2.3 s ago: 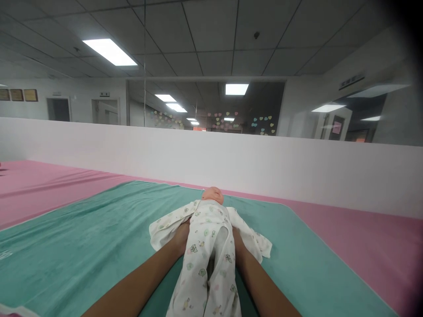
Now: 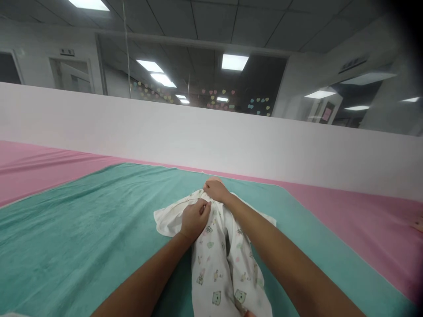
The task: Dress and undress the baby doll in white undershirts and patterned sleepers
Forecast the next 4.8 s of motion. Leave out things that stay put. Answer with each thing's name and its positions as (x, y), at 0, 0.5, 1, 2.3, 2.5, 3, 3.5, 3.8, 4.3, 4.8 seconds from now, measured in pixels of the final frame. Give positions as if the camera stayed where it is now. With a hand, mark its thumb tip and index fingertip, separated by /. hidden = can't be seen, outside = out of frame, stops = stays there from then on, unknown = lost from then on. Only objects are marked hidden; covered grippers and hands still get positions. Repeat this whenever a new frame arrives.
white patterned baby pants: (223, 255) (222, 257) (224, 259) (224, 252) (222, 252) (221, 254) (238, 261) (243, 267) (242, 268) (243, 280)
left hand: (208, 203)/(206, 211) (209, 205)/(202, 212) (213, 210)/(212, 206) (217, 206)/(218, 202) (215, 204)/(215, 208) (210, 202)/(209, 207) (220, 295)/(225, 280) outside outside outside
right hand: (206, 189)/(207, 192) (201, 194)/(205, 195) (215, 189)/(217, 196) (221, 192)/(222, 194) (218, 190)/(220, 192) (222, 190)/(221, 191) (253, 255)/(245, 226) (252, 273)/(235, 256) (254, 274)/(237, 269) (252, 273)/(237, 270)

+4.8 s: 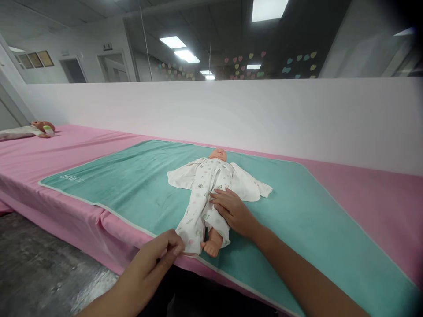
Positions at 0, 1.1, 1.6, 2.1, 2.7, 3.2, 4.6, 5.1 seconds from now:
left hand: (179, 247)/(180, 257) (163, 243)/(171, 241) (214, 226)/(218, 216) (211, 220)/(219, 220) (207, 225)/(206, 229) (206, 226)/(214, 232) (212, 254)/(218, 244) (223, 278)/(224, 284)
right hand: (218, 206)/(209, 204) (218, 205)/(210, 203) (225, 200)/(217, 194) (222, 199)/(217, 190) (216, 222)/(224, 225) (222, 205)/(228, 211) (230, 197)/(233, 211) (222, 205)/(215, 197)

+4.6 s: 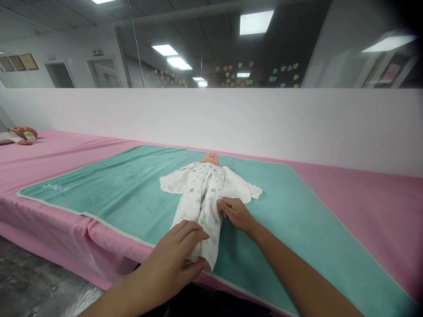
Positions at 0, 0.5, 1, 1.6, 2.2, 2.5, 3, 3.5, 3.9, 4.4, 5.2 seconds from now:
white patterned baby shirt: (208, 174) (208, 174) (208, 174) (204, 174) (203, 178) (206, 177) (206, 178) (206, 178) (206, 178) (201, 175) (199, 177)
left hand: (202, 257)/(209, 246) (214, 280)/(215, 286) (186, 175)/(186, 169) (180, 164)/(181, 169) (183, 166)/(187, 165) (194, 174)/(198, 170) (195, 175)/(200, 173) (196, 176)/(201, 173) (196, 177)/(202, 173) (195, 176)/(200, 173) (190, 172)/(195, 174)
right hand: (220, 200)/(224, 214) (213, 208)/(206, 200) (236, 188)/(234, 185) (248, 190)/(252, 196) (248, 192)/(254, 196) (251, 192)/(257, 198) (247, 193)/(252, 195) (244, 194)/(246, 196) (243, 188)/(245, 192) (215, 163)/(217, 166) (207, 169)/(207, 172)

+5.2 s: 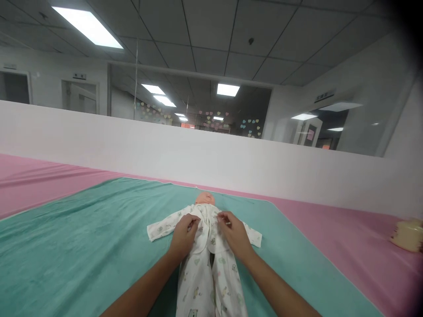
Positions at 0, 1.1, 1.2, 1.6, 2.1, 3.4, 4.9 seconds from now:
left hand: (196, 221)/(200, 223) (199, 225)/(204, 226) (200, 225)/(204, 226) (203, 226)/(208, 227) (203, 242)/(193, 245) (190, 252)/(183, 251) (213, 258)/(220, 251)
right hand: (220, 219)/(217, 221) (198, 207)/(202, 209) (199, 206)/(203, 208) (209, 200)/(209, 203) (207, 202)/(207, 200) (207, 202)/(206, 202) (239, 255)/(233, 247)

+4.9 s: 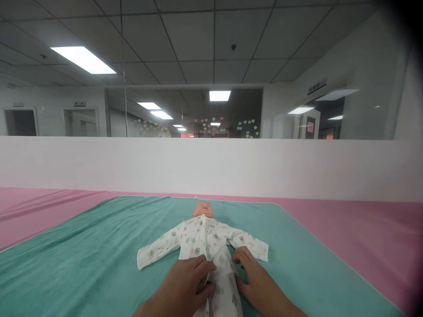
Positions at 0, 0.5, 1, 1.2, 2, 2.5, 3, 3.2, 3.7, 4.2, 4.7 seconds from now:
white patterned baby shirt: (206, 246) (208, 247) (206, 249) (206, 250) (207, 250) (206, 252) (207, 254) (206, 254) (207, 252) (204, 256) (203, 253)
left hand: (206, 288)/(214, 277) (208, 281)/(212, 284) (211, 302)/(203, 307) (211, 298)/(202, 303) (213, 286)/(202, 300) (160, 242)/(160, 235) (149, 244)/(146, 245) (143, 243)/(144, 243) (139, 247)/(140, 232) (201, 217)/(204, 219) (201, 216)/(202, 218)
right hand: (240, 279)/(232, 269) (244, 289)/(249, 297) (245, 273)/(255, 283) (262, 247)/(267, 249) (273, 239)/(274, 234) (253, 246)/(253, 238) (258, 247)/(260, 242) (257, 247)/(260, 242) (255, 240)/(253, 235) (203, 221)/(206, 225) (205, 211)/(206, 217)

